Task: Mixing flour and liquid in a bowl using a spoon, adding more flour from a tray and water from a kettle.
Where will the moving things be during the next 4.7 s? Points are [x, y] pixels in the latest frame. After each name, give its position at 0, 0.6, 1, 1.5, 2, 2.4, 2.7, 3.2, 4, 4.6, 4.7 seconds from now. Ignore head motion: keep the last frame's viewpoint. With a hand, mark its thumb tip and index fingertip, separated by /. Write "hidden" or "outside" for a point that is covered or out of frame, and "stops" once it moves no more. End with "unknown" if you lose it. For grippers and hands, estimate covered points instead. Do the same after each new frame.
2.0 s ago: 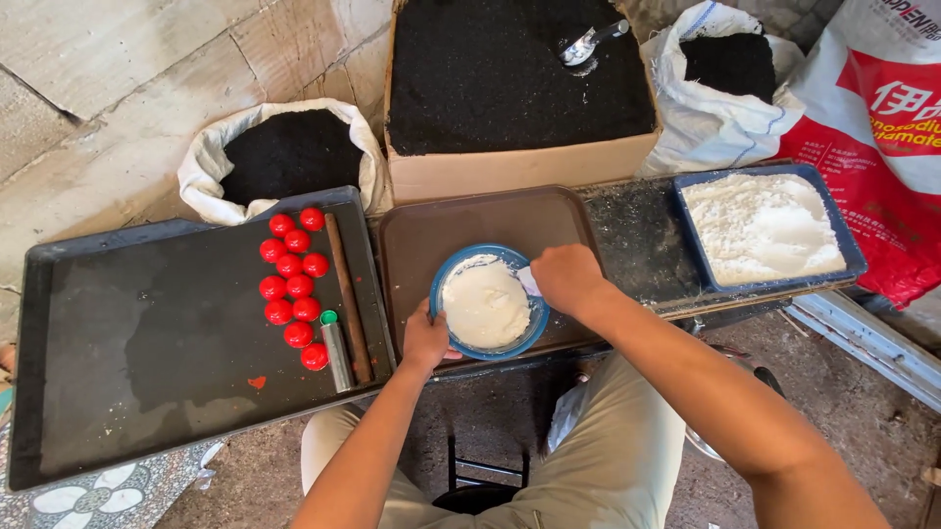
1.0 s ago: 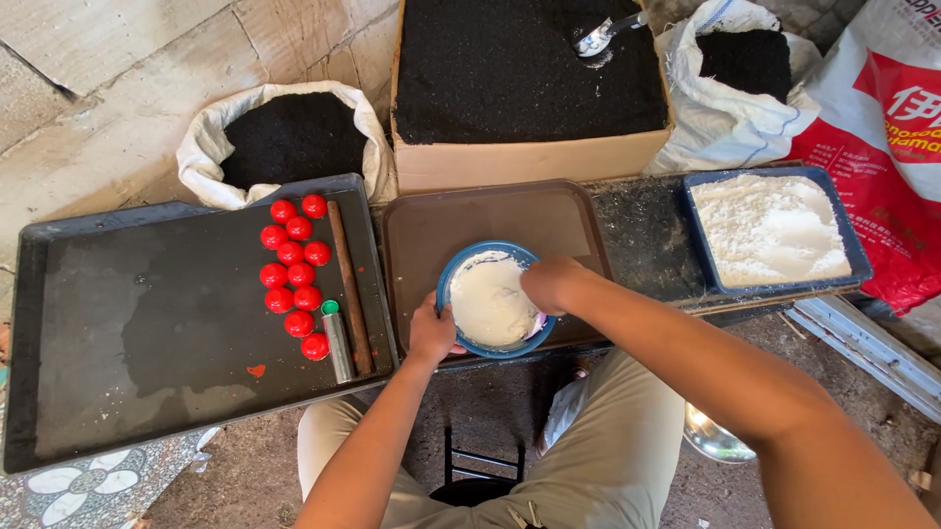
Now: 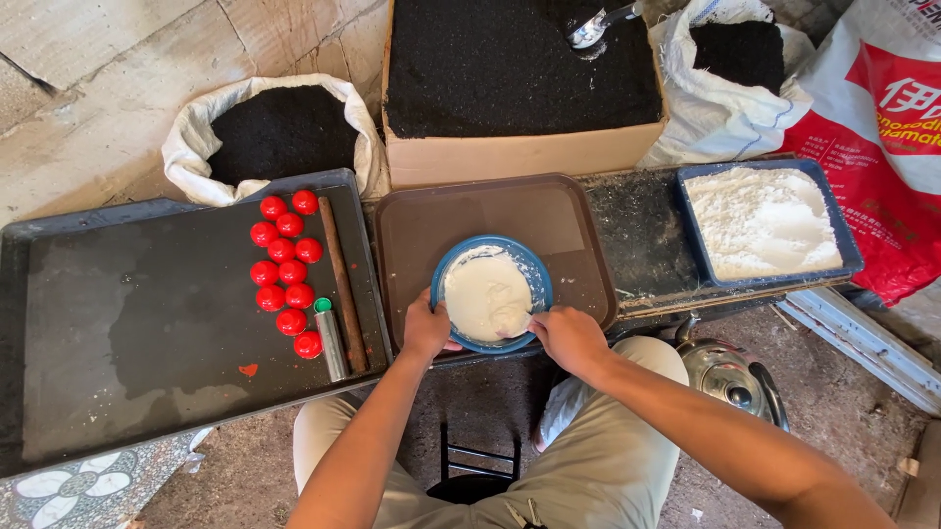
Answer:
light purple plastic spoon: [520, 323] [508, 321] [500, 312] [493, 304] [489, 293] [505, 302] [511, 307] [518, 297] [532, 291] [538, 284] [539, 281]
right hand: [536, 333]/[539, 334] [523, 321]/[524, 318] [515, 316]/[516, 314] [502, 310]/[506, 309] [505, 295]/[503, 301] [522, 305]/[525, 310] [535, 305]/[533, 315] [543, 293]/[544, 302] [559, 292]/[563, 297] [572, 276]/[572, 281] [575, 273]/[575, 277]

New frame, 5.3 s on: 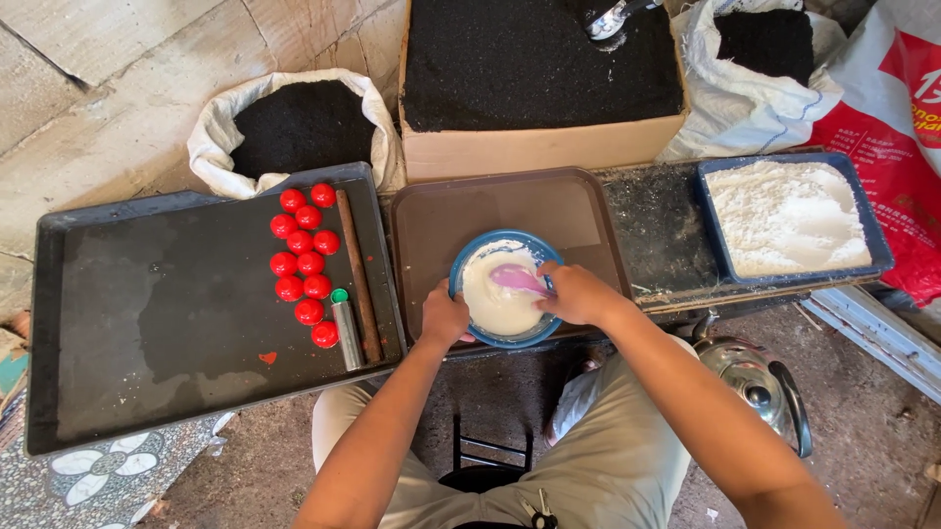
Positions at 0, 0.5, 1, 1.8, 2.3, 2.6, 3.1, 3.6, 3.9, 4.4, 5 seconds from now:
light purple plastic spoon: [522, 281] [521, 258] [503, 272] [501, 259] [493, 255] [488, 269] [519, 257] [504, 255] [489, 256] [496, 278] [539, 267]
left hand: [464, 294]/[460, 283] [466, 293]/[461, 279] [462, 288]/[460, 276] [454, 297]/[447, 277] [445, 284]/[446, 263] [446, 271]/[448, 252] [442, 285]/[429, 275] [445, 300]/[441, 285] [436, 289]/[433, 275] [446, 279]/[448, 269] [443, 288]/[435, 281]
right hand: [542, 301]/[541, 276] [548, 285]/[545, 279] [528, 287]/[524, 288] [526, 274]/[514, 266] [514, 265]/[503, 262] [514, 278]/[503, 275] [549, 280]/[533, 267] [520, 265]/[506, 259] [505, 265]/[490, 257] [535, 291]/[510, 283] [565, 281]/[569, 295]

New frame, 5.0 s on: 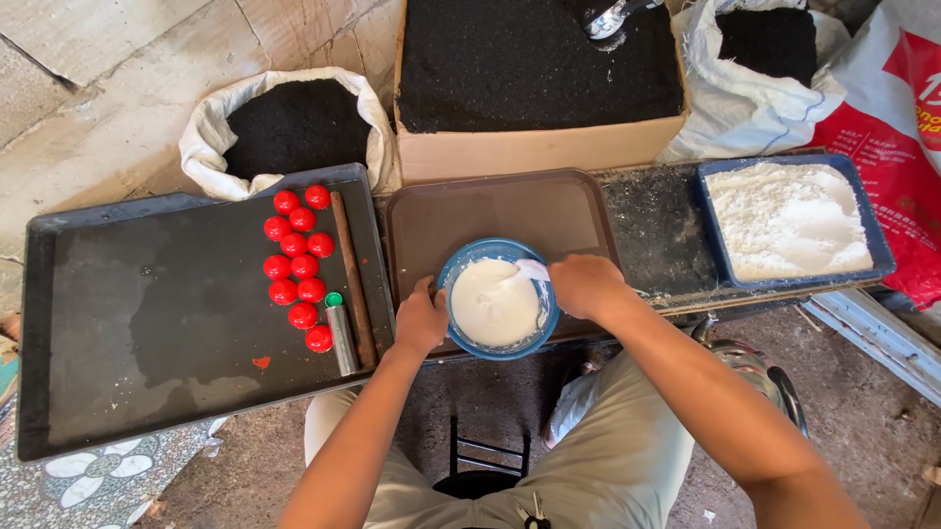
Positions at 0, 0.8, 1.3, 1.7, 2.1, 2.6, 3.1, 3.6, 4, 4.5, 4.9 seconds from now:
light purple plastic spoon: [535, 270] [495, 279] [489, 300] [501, 310] [522, 314] [523, 268] [494, 267] [484, 277] [528, 276] [500, 274] [506, 288]
left hand: [438, 292]/[431, 285] [438, 293]/[438, 275] [435, 288]/[438, 273] [447, 291]/[448, 272] [460, 287]/[462, 266] [449, 313]/[433, 300] [433, 302]/[433, 279] [445, 272]/[456, 249] [446, 314]/[431, 294] [433, 297]/[432, 278] [437, 283]/[443, 263]
right hand: [562, 285]/[565, 299] [510, 286]/[507, 292] [511, 305]/[502, 303] [547, 329]/[523, 315] [569, 324]/[553, 316] [548, 285]/[548, 285] [503, 274]/[495, 272] [521, 295]/[501, 286] [555, 300]/[554, 304] [512, 279]/[504, 280] [536, 299]/[521, 296]

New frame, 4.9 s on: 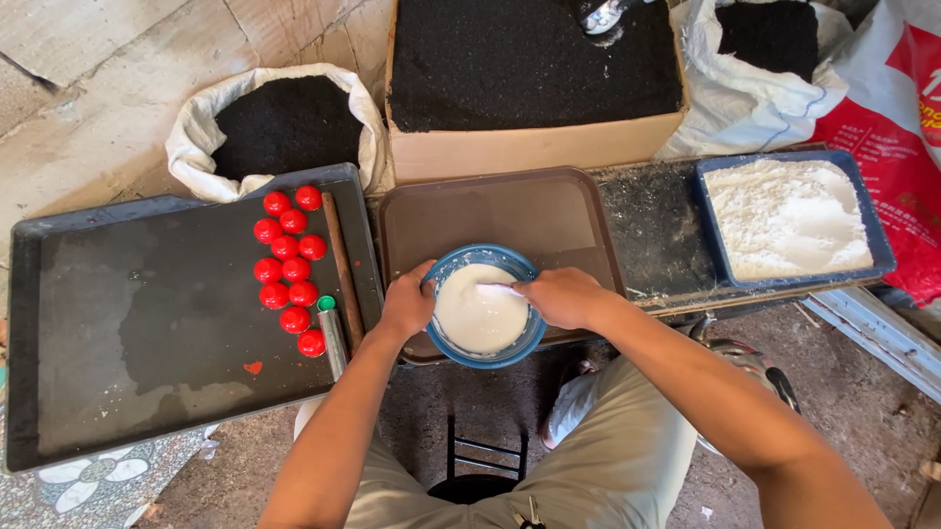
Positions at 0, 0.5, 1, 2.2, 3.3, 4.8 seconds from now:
light purple plastic spoon: [503, 289] [527, 283] [501, 279] [473, 313] [526, 303] [515, 273]
left hand: [432, 284]/[439, 263] [430, 305]/[428, 286] [428, 301]/[428, 284] [436, 297]/[438, 279] [438, 286]/[441, 268] [437, 295]/[440, 280]
right hand: [533, 301]/[518, 297] [556, 299]/[560, 307] [520, 284]/[524, 297] [515, 328]/[496, 313] [582, 322]/[555, 307] [539, 289]/[541, 294]

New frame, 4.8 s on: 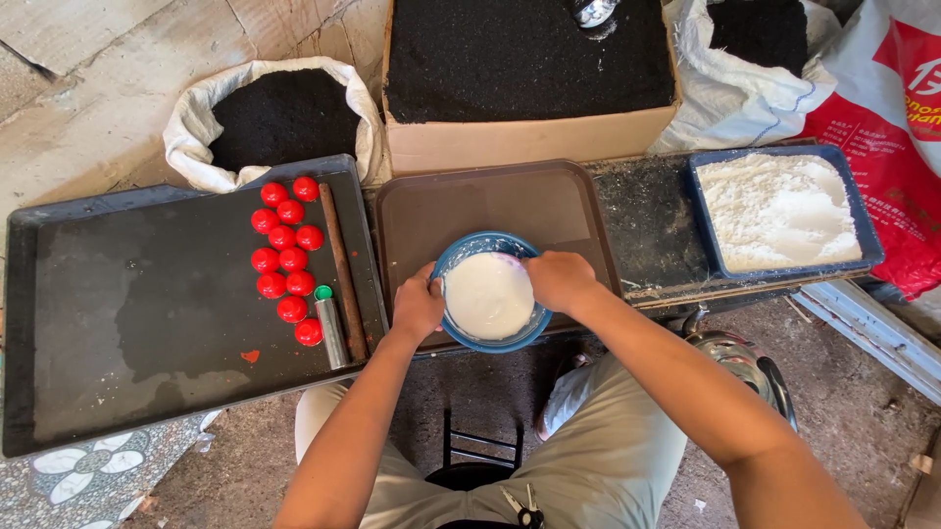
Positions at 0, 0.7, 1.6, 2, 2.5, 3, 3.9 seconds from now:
light purple plastic spoon: [512, 262] [519, 297] [487, 299] [490, 304] [512, 284] [528, 277] [491, 284]
left hand: [435, 283]/[438, 269] [436, 283]/[437, 273] [434, 284]/[435, 273] [448, 278]/[449, 265] [446, 277]/[449, 265] [446, 302]/[443, 295] [455, 304]/[449, 290]
right hand: [535, 277]/[537, 282] [535, 299]/[531, 301] [498, 304]/[490, 300] [516, 307]/[502, 303] [552, 309]/[537, 295] [565, 299]/[553, 287] [509, 296]/[498, 290]

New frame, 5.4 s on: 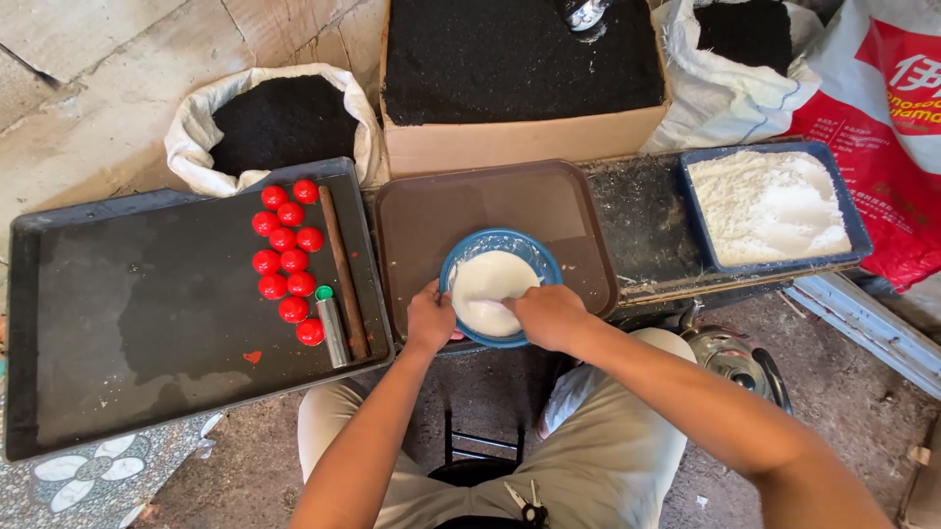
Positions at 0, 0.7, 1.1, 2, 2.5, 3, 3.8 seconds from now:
light purple plastic spoon: [491, 301] [534, 293] [513, 302] [521, 258] [519, 254] [488, 273] [495, 260]
right hand: [524, 317]/[519, 317] [555, 292]/[554, 301] [524, 305]/[520, 303] [551, 274]/[554, 280] [541, 262]/[542, 276] [509, 283]/[501, 281] [514, 266]/[513, 272]

